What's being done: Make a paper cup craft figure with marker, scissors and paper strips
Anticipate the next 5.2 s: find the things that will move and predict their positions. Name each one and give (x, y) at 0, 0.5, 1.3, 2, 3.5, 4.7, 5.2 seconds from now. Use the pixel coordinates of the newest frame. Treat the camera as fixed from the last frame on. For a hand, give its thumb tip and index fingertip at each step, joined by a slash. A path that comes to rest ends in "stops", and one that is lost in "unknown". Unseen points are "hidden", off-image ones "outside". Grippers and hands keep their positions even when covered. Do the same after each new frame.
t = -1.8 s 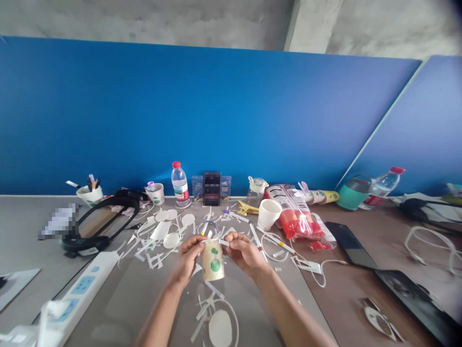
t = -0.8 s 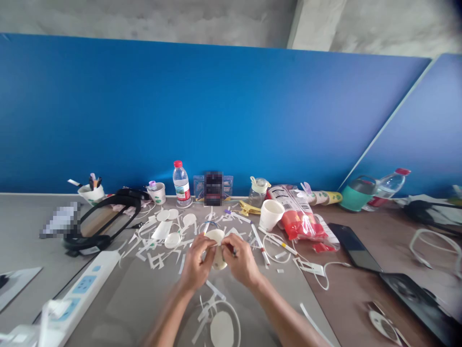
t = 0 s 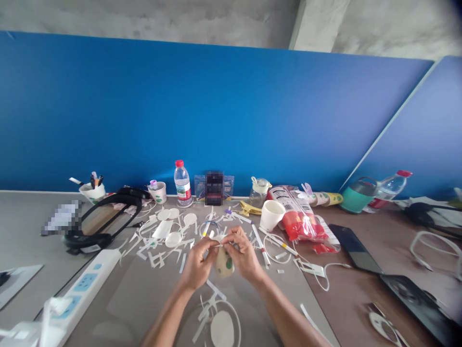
paper cup with green print: (224, 260) (224, 262) (223, 256) (221, 250) (222, 255) (221, 265) (222, 263)
right hand: (224, 243)/(220, 245) (223, 246)/(221, 247) (234, 233)/(231, 228) (227, 240)/(227, 238) (238, 244)/(238, 245) (229, 241)/(224, 246) (226, 246)/(222, 237)

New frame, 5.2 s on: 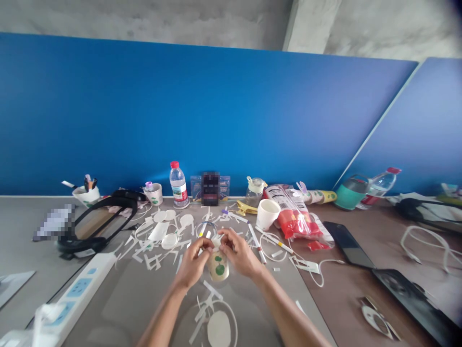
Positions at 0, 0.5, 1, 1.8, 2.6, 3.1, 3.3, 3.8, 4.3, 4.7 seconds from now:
paper cup with green print: (218, 263) (218, 258) (215, 249) (216, 254) (210, 240) (207, 239) (208, 239) (208, 238) (208, 239) (211, 245)
right hand: (222, 247)/(218, 237) (224, 245)/(220, 247) (221, 248)/(219, 250) (228, 242)/(223, 246) (222, 244)/(216, 249) (222, 243)/(218, 252) (222, 244)/(218, 252) (221, 244)/(218, 252) (222, 246)/(221, 252) (221, 245)/(220, 249)

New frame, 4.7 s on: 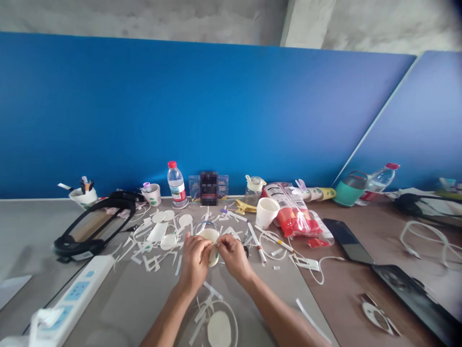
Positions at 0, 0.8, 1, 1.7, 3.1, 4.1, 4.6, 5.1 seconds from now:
left hand: (210, 244)/(213, 247) (212, 245)/(214, 249) (211, 245)/(214, 249) (212, 247)/(215, 250) (213, 251)/(221, 255) (205, 242)/(209, 244) (211, 245)/(214, 249) (214, 246)/(216, 251)
right hand: (221, 245)/(219, 249) (221, 243)/(217, 249) (222, 243)/(218, 249) (222, 246)/(221, 250) (223, 244)/(226, 249) (234, 233)/(232, 236) (224, 240)/(218, 241) (224, 243)/(220, 243)

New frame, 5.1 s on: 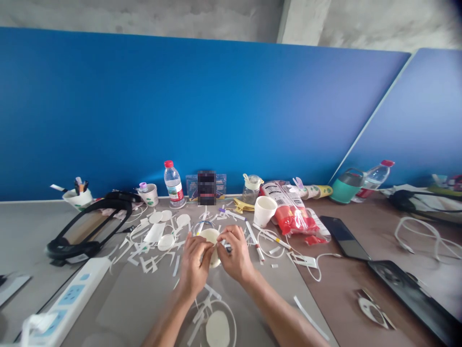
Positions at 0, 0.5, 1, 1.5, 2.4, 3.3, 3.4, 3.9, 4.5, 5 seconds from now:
paper cup with green print: (212, 247) (215, 249) (216, 257) (201, 244) (187, 248) (209, 260) (209, 260) (212, 261) (213, 262) (214, 266)
white paper ear strip: hidden hidden hidden hidden hidden (233, 224) (233, 226) (222, 233) (220, 232) (218, 231)
white paper ear strip: hidden hidden hidden hidden hidden (238, 225) (236, 221) (232, 227) (227, 234) (226, 233)
left hand: (211, 246)/(214, 250) (207, 244)/(210, 246) (209, 245)/(209, 246) (187, 234)/(188, 235) (177, 232)/(176, 233) (202, 240)/(202, 243) (202, 241)/(202, 243) (206, 243)/(206, 246) stops
right hand: (221, 243)/(218, 243) (232, 233)/(226, 228) (224, 234)/(217, 234) (235, 228)/(230, 225) (211, 252)/(214, 250) (231, 236)/(230, 234) (232, 232)/(233, 235) (225, 233)/(225, 237) (219, 238)/(219, 242) (219, 238)/(221, 244)

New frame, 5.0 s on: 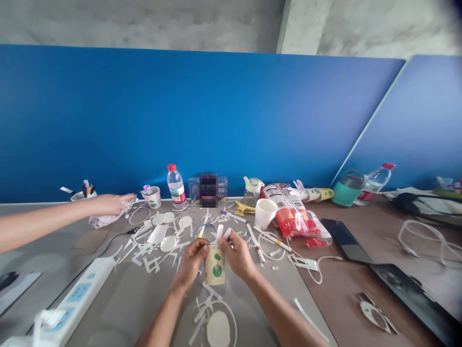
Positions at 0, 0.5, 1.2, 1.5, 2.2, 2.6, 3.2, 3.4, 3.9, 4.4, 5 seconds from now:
paper cup with green print: (215, 266) (219, 268) (213, 266) (215, 266) (215, 266) (215, 265) (215, 264) (218, 259) (220, 266) (219, 260) (211, 246)
white paper ear strip: (219, 232) (216, 238) (207, 235) (210, 237) (208, 239) (208, 238) (211, 234) (208, 233) (210, 235) (206, 232) (193, 228)
white paper ear strip: (227, 234) (223, 239) (214, 235) (217, 237) (215, 238) (215, 238) (218, 234) (214, 230) (217, 233) (213, 230) (199, 224)
left hand: (209, 246)/(210, 249) (215, 249)/(217, 249) (211, 246)/(213, 250) (213, 249)/(214, 252) (212, 248)/(217, 246) (211, 247)/(216, 249) (211, 246)/(213, 247) (211, 246)/(212, 251) (213, 249)/(216, 254) (211, 247)/(212, 251) (203, 239)/(204, 240)
right hand: (220, 240)/(222, 245) (221, 243)/(219, 246) (219, 247)/(216, 248) (220, 247)/(218, 252) (222, 249)/(219, 252) (221, 249)/(218, 252) (220, 246)/(217, 247) (220, 243)/(217, 235) (220, 247)/(218, 242) (224, 241)/(225, 230) (214, 256)/(218, 232)

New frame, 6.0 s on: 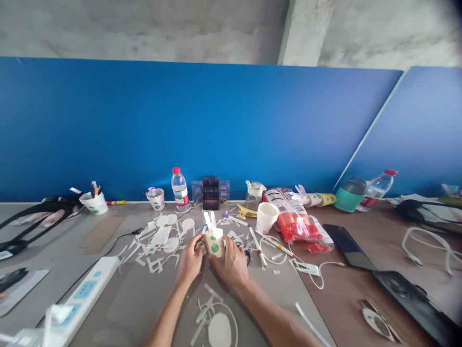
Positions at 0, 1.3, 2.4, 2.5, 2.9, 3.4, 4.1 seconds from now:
white marker with red cap: (255, 239) (247, 235) (231, 238) (232, 238) (249, 243) hidden hidden
left hand: (203, 244)/(204, 235) (210, 246)/(203, 230) (221, 257)/(225, 256) (221, 256)/(224, 257) (216, 252)/(219, 246) (222, 257)/(225, 240) (215, 250)/(214, 248)
right hand: (214, 254)/(222, 237) (253, 238)/(252, 239) (233, 236)/(234, 237) (231, 237)/(232, 236) (245, 226)/(240, 227) (247, 233)/(245, 227) (240, 225)/(235, 221)

